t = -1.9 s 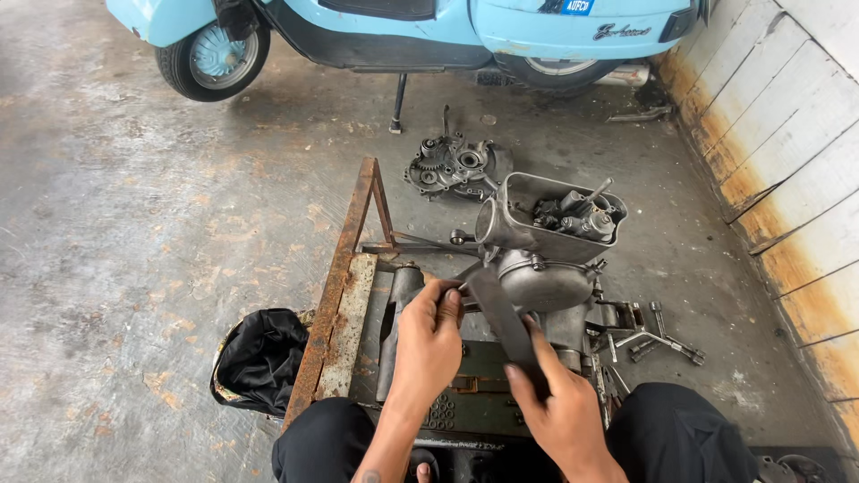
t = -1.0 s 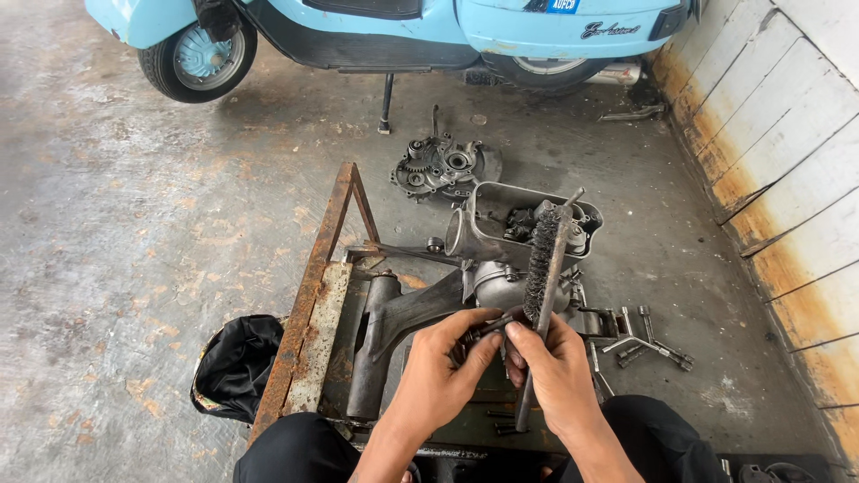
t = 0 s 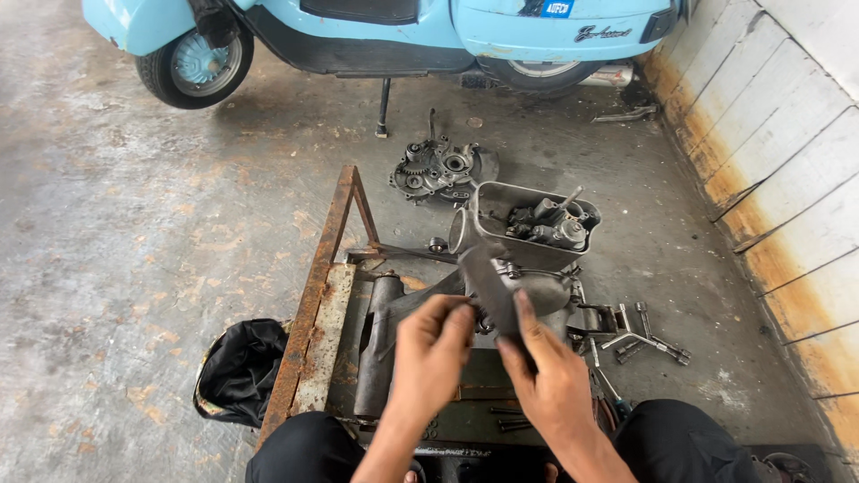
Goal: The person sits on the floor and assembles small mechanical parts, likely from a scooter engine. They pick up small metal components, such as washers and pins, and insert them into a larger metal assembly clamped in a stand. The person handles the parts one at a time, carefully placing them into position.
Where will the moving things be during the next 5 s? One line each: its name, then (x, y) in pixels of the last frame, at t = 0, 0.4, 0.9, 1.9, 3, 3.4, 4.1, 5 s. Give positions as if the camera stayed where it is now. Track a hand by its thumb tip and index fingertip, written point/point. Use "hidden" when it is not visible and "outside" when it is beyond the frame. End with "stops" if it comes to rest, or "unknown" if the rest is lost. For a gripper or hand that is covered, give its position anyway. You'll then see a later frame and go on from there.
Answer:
wire brush: (502, 311) (560, 317) (553, 314) (597, 308) (528, 318) (518, 315) (478, 340) (366, 323)
dark steel bolts: (470, 313) (470, 314) (490, 323) (477, 313) (481, 319) (476, 315) (362, 315) (299, 303)
left hand: (470, 311)/(479, 317) (481, 317)/(489, 308) (496, 329)/(499, 317) (474, 318)/(480, 300) (487, 318)/(488, 310) (473, 314)/(479, 333) (353, 300)/(377, 315) (289, 310)/(315, 310)
right hand: (501, 347)/(524, 298) (522, 329)/(513, 319) (515, 318)/(508, 327) (588, 332)/(600, 287) (511, 349)/(536, 300) (508, 346)/(533, 295) (477, 370)/(494, 336) (384, 329)/(391, 316)

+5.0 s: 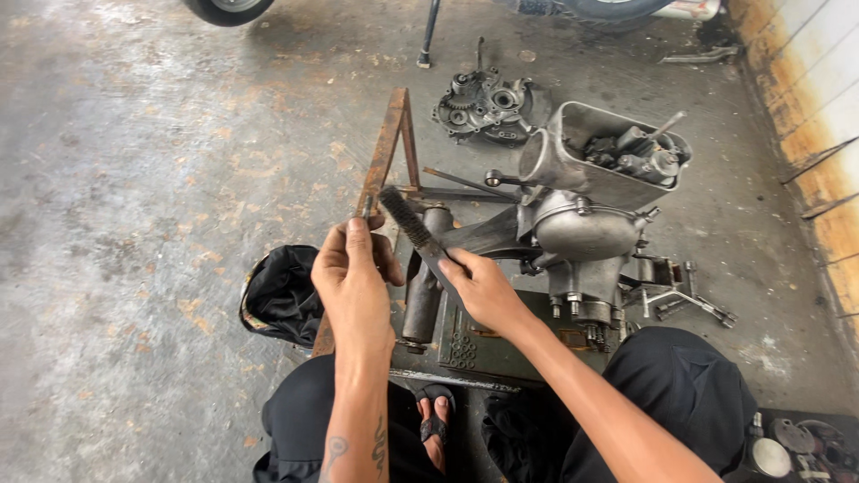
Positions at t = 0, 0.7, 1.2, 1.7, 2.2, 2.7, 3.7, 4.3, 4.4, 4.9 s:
wire brush: (427, 246) (408, 236) (421, 239) stops
dark steel bolts: (366, 215) (429, 254) (474, 284) (478, 290) (526, 266) (546, 266) (536, 276) stops
small steel nut: hidden hidden hidden (493, 300) (562, 273) (559, 266) (554, 278) stops
left hand: (356, 222)/(382, 224) (437, 249)/(451, 253) (475, 283)/(475, 281) (473, 288)/(472, 284) (533, 275)/(539, 264) (546, 273)/(554, 260) (532, 277)/(537, 275) stops
right hand: (440, 255)/(443, 245) (479, 255)/(485, 260) (496, 308)/(498, 301) (491, 315)/(493, 301) (566, 284)/(564, 276) (568, 276)/(555, 266) (559, 288)/(554, 273) (554, 286)/(554, 273) (553, 288)/(554, 273) (557, 286)/(550, 279)

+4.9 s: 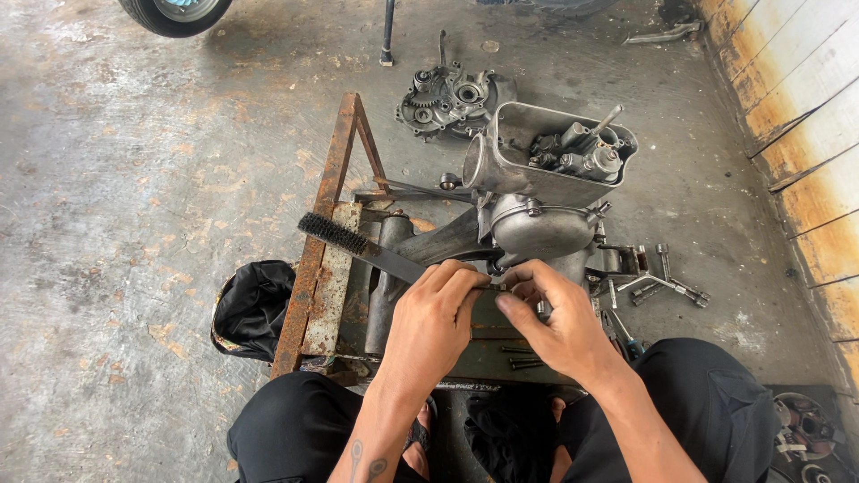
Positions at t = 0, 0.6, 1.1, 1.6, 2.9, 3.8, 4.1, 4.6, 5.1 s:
right hand: (503, 293)/(498, 285) (519, 280)/(510, 316) (511, 285)/(498, 289) (514, 280)/(503, 305) (519, 282)/(515, 314) (513, 282)/(504, 309) (514, 280)/(500, 301) (504, 289)/(507, 278) (487, 300)/(487, 295)

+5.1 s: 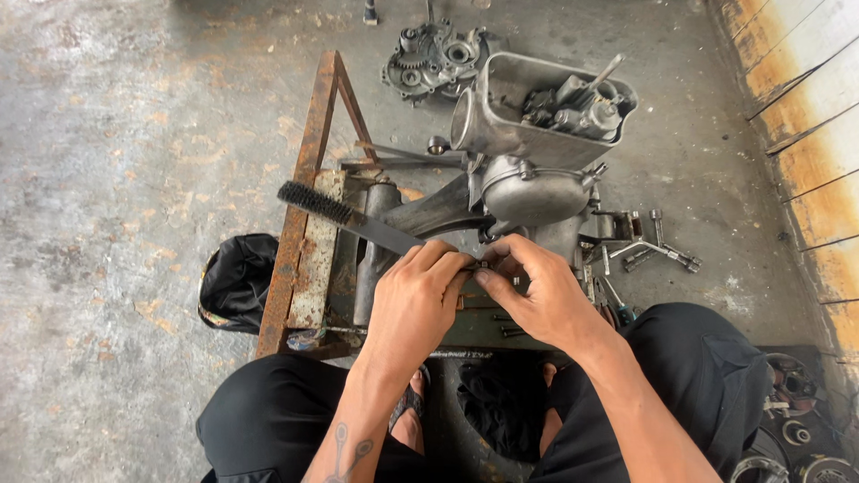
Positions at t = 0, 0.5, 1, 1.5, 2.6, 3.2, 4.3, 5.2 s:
dark steel bolts: (471, 267) (420, 279) (397, 273) (399, 273) (498, 280) (487, 289) (496, 291) (494, 293)
small steel nut: (481, 266) (448, 273) (453, 270) hidden hidden hidden hidden hidden
small steel nut: hidden hidden hidden (454, 271) (517, 281) (504, 289) stops
left hand: (464, 268)/(470, 264) (419, 285)/(423, 282) (398, 280)/(397, 277) (399, 281)/(397, 276) (493, 287)/(501, 275) (482, 290)/(490, 284) (490, 292)/(498, 285) (485, 297)/(496, 288)
right hand: (478, 269)/(478, 263) (456, 270)/(470, 306) (454, 278)/(457, 261) (455, 282)/(460, 266) (519, 291)/(519, 277) (507, 293)/(504, 280) (515, 291)/(504, 302) (506, 300)/(503, 296)

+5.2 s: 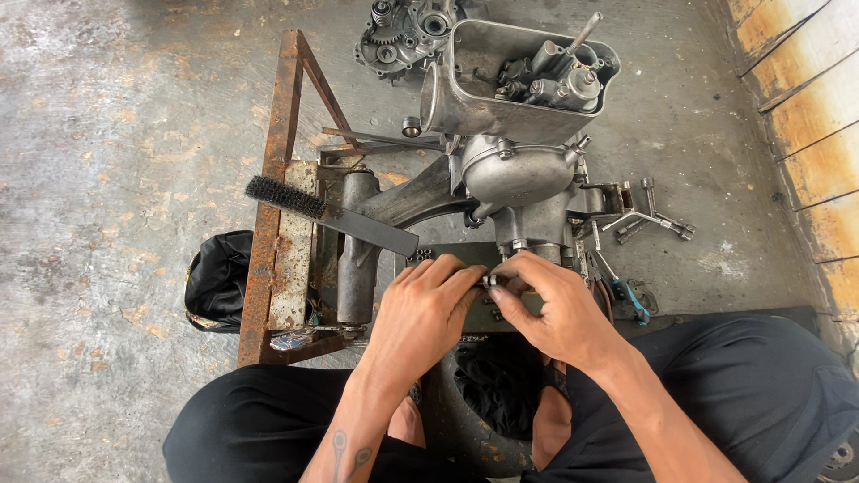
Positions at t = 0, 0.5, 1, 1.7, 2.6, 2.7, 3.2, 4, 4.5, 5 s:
right hand: (493, 288)/(490, 283) (493, 287)/(499, 289) (494, 288)/(495, 298) (510, 275)/(498, 312) (508, 269)/(515, 313) (509, 271)/(509, 306) (503, 282)/(491, 275) (500, 285)/(497, 295) (515, 270)/(511, 310) (501, 282)/(500, 272)

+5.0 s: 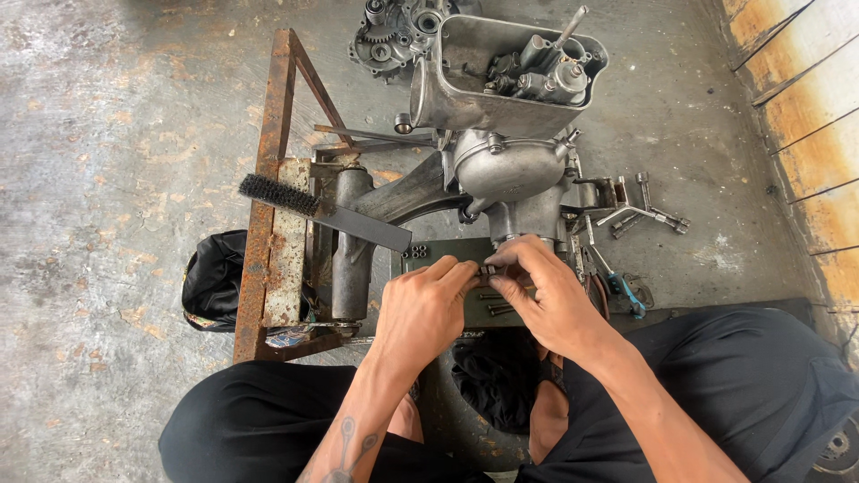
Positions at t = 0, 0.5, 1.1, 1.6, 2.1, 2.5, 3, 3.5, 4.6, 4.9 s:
right hand: (494, 274)/(494, 264) (495, 278)/(491, 264) (498, 281)/(493, 267) (504, 267)/(502, 252) (495, 273)/(496, 254) (494, 274)/(495, 259) (490, 279)/(488, 269) (497, 273)/(493, 283) (515, 267)/(516, 316) (508, 269)/(502, 306)

